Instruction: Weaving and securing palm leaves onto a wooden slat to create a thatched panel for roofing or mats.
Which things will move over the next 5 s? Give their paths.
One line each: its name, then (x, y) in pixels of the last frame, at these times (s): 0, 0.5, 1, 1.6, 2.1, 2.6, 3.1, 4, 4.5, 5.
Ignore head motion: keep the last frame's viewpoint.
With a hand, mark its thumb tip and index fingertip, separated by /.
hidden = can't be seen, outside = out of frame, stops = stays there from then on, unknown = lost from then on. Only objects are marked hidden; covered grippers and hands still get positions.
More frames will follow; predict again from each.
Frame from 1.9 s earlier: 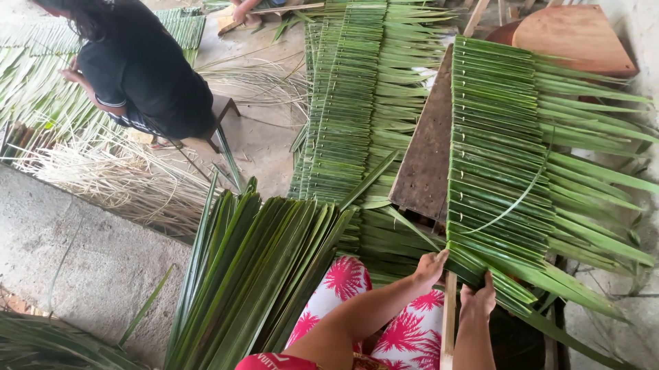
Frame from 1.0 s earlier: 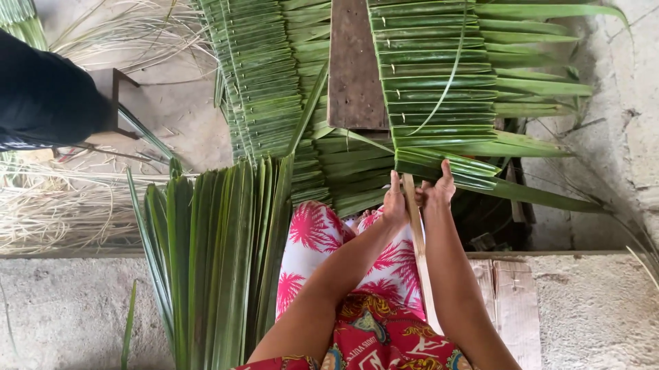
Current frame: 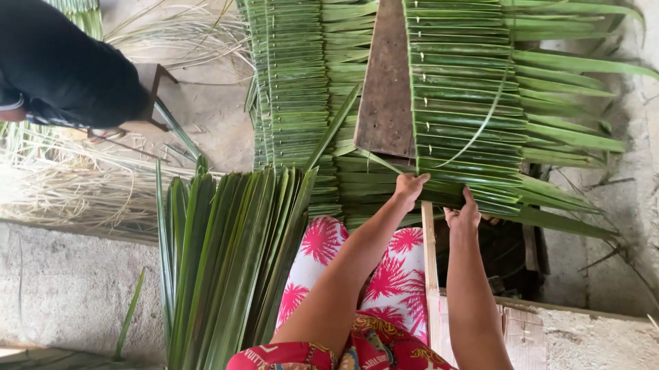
thin stitching strip: (496, 101) (496, 101) (496, 101) (466, 103) (390, 113) (433, 107) (442, 147) (447, 148) (455, 164) (466, 156)
left hand: (431, 174)/(423, 177) (432, 172)/(428, 179) (412, 148)/(411, 143) (445, 57)/(463, 47) (317, 106)/(309, 105) (373, 109)/(375, 103) (430, 156)/(433, 154) (433, 164)/(428, 161) (438, 162)/(435, 161) (416, 173)/(419, 173)
right hand: (467, 182)/(464, 194) (451, 173)/(446, 183) (449, 170)/(446, 181) (451, 171)/(454, 192) (451, 176)/(450, 188) (447, 170)/(449, 186) (446, 165)/(445, 184) (449, 168)/(449, 191) (447, 168)/(448, 188) (455, 164)/(448, 182)

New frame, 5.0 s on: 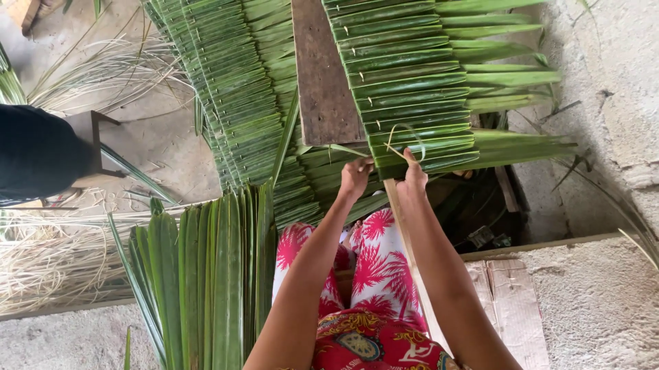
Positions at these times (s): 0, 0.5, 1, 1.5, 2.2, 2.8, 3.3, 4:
palm thatch panel on wooden slat: (404, 70) (404, 53) (404, 57) (405, 62) (398, 66) (391, 55) stops
thin stitching strip: (414, 134) (427, 123) (422, 124) (419, 127) (411, 136) (399, 124) (403, 136) (407, 221)
left hand: (373, 163)/(375, 162) (375, 178)/(375, 164) (374, 157)/(377, 153) (379, 159)/(381, 164) (383, 161)/(386, 164) (393, 149)/(390, 151) (365, 143)/(372, 145) (441, 295)/(445, 303)
right hand: (405, 146)/(405, 162) (407, 129)/(406, 138) (406, 132)/(407, 138) (404, 133)/(405, 140) (403, 138)/(404, 147) (400, 147)/(406, 162) (394, 153)/(400, 164) (388, 144)/(406, 163)

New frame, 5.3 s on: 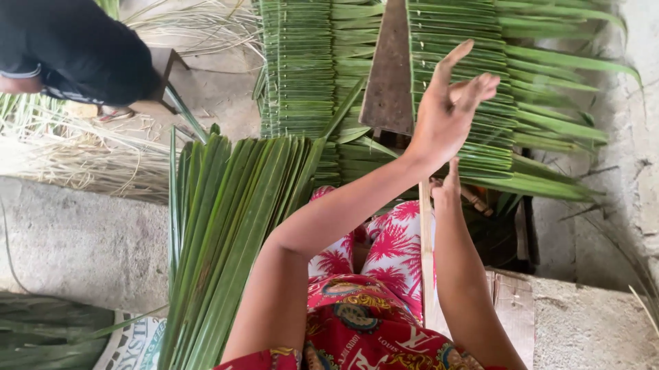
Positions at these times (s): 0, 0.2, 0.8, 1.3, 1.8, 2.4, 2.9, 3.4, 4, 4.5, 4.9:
palm thatch panel on wooden slat: (463, 67) (461, 68) (448, 85) (448, 90) (447, 91) (445, 89) (447, 84) (452, 75) (401, 111) stops
folded bunch of palm leaflets: (468, 168) (470, 172) (462, 172) (458, 171) (456, 169) (457, 169) (458, 167) (463, 164) (445, 176) stops
small bunch of long palm leaflets: hidden hidden hidden hidden hidden (261, 282) (262, 265) (255, 251) (250, 258) (223, 275) (220, 254)
left hand: (485, 78)/(466, 42) (464, 98)/(457, 67) (336, 222)/(339, 217) (292, 227)/(290, 224) (297, 241)/(288, 236) (278, 228)/(275, 227) (254, 216)/(255, 215) (259, 213)/(258, 210) (246, 212)/(244, 207) (216, 232)/(212, 226) (215, 225)/(212, 219)
right hand: (453, 156)/(450, 163) (467, 163)/(442, 177) (429, 181)/(421, 187) (432, 178)/(429, 185) (426, 178)/(427, 181) (426, 177)/(428, 180) (429, 177)/(433, 179) (432, 173)/(438, 174) (349, 185)/(353, 183) (264, 241)/(268, 249) (280, 232)/(287, 243)

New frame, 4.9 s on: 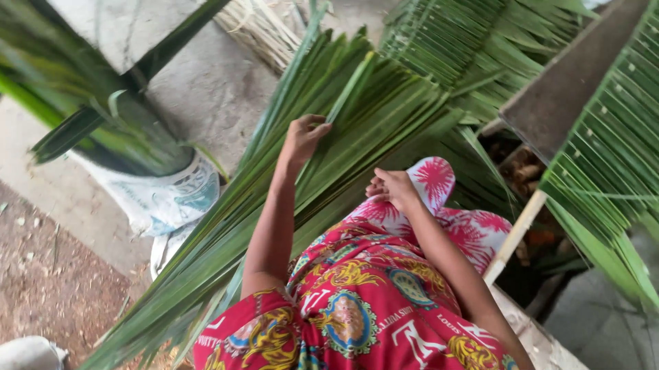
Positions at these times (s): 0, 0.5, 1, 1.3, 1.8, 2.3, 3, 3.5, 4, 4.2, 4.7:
small bunch of long palm leaflets: (314, 154) (311, 161) (317, 164) (317, 162) (346, 192) (341, 189) (348, 187) (351, 189) (357, 186) (364, 173) (473, 126)
left hand: (329, 125)/(325, 117) (327, 130)/(323, 123) (333, 133)/(329, 126) (332, 133)/(329, 126) (350, 135)/(347, 127) (351, 142)/(346, 134) (369, 151)/(363, 143) (378, 161)/(371, 152) (382, 159)/(374, 150) (379, 132)/(369, 123) (396, 202)/(398, 122)
right hand: (375, 168)/(373, 182) (384, 160)/(405, 167) (381, 156)/(384, 170) (380, 158)/(381, 170) (383, 178)/(382, 171) (377, 178)/(377, 167) (357, 169)/(357, 164) (363, 161)/(368, 153) (361, 165)/(370, 156) (375, 146)/(388, 138) (599, 69)/(623, 71)

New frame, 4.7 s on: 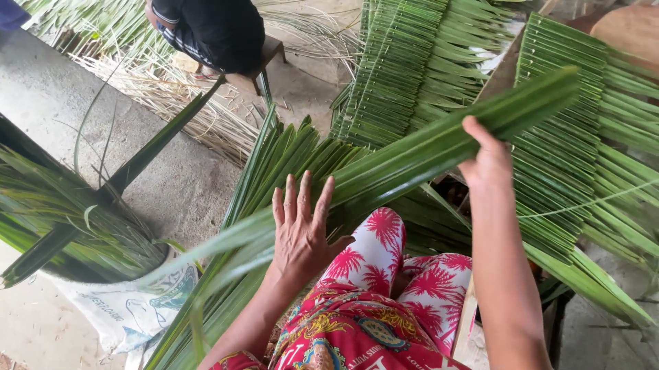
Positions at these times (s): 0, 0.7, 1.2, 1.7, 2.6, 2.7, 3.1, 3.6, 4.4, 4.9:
small bunch of long palm leaflets: (396, 170) (542, 215) (489, 232) (479, 227) (463, 213) (458, 212) (455, 212) (445, 202) (449, 188) (445, 197)
large stack of palm leaflets: (252, 247) (252, 247) (252, 247) (252, 247) (252, 247) (252, 247) (252, 247) (265, 229) (260, 211) (274, 184)
left hand: (350, 243)/(330, 175) (422, 249)/(423, 211) (409, 258)/(411, 224) (409, 258)/(410, 225) (388, 232)/(389, 210) (368, 221)/(368, 200) (339, 254)/(329, 209) (327, 251)/(318, 227) (297, 231)/(289, 207) (328, 215)/(318, 183)
right hand: (461, 115)/(484, 113) (634, 262)/(620, 316) (533, 264)/(526, 271) (525, 248)/(517, 255) (521, 259)/(512, 261) (523, 260)/(508, 264) (516, 261)/(502, 263) (519, 254)/(513, 268) (523, 241)/(507, 248) (522, 241)/(511, 249)

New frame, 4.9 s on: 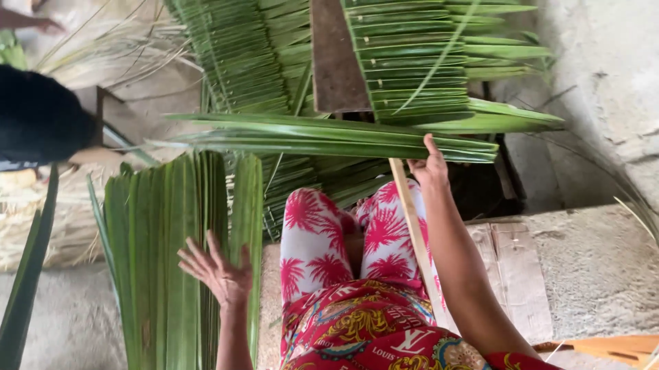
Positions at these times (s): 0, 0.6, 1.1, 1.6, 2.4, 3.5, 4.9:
small bunch of long palm leaflets: (345, 139) (338, 152) (333, 155) (327, 157) (335, 161) (400, 144) (425, 145)
left hand: (245, 245)/(207, 228) (389, 155)/(385, 130) (392, 158)/(385, 133) (389, 154)/(383, 132) (373, 146)/(363, 154) (398, 132)/(387, 142) (390, 132)/(386, 137)
right hand: (428, 132)/(426, 143) (422, 127)/(420, 135) (416, 128)/(417, 136) (408, 135)/(406, 148) (396, 139)/(403, 147) (397, 132)/(399, 145) (442, 136)/(448, 156)

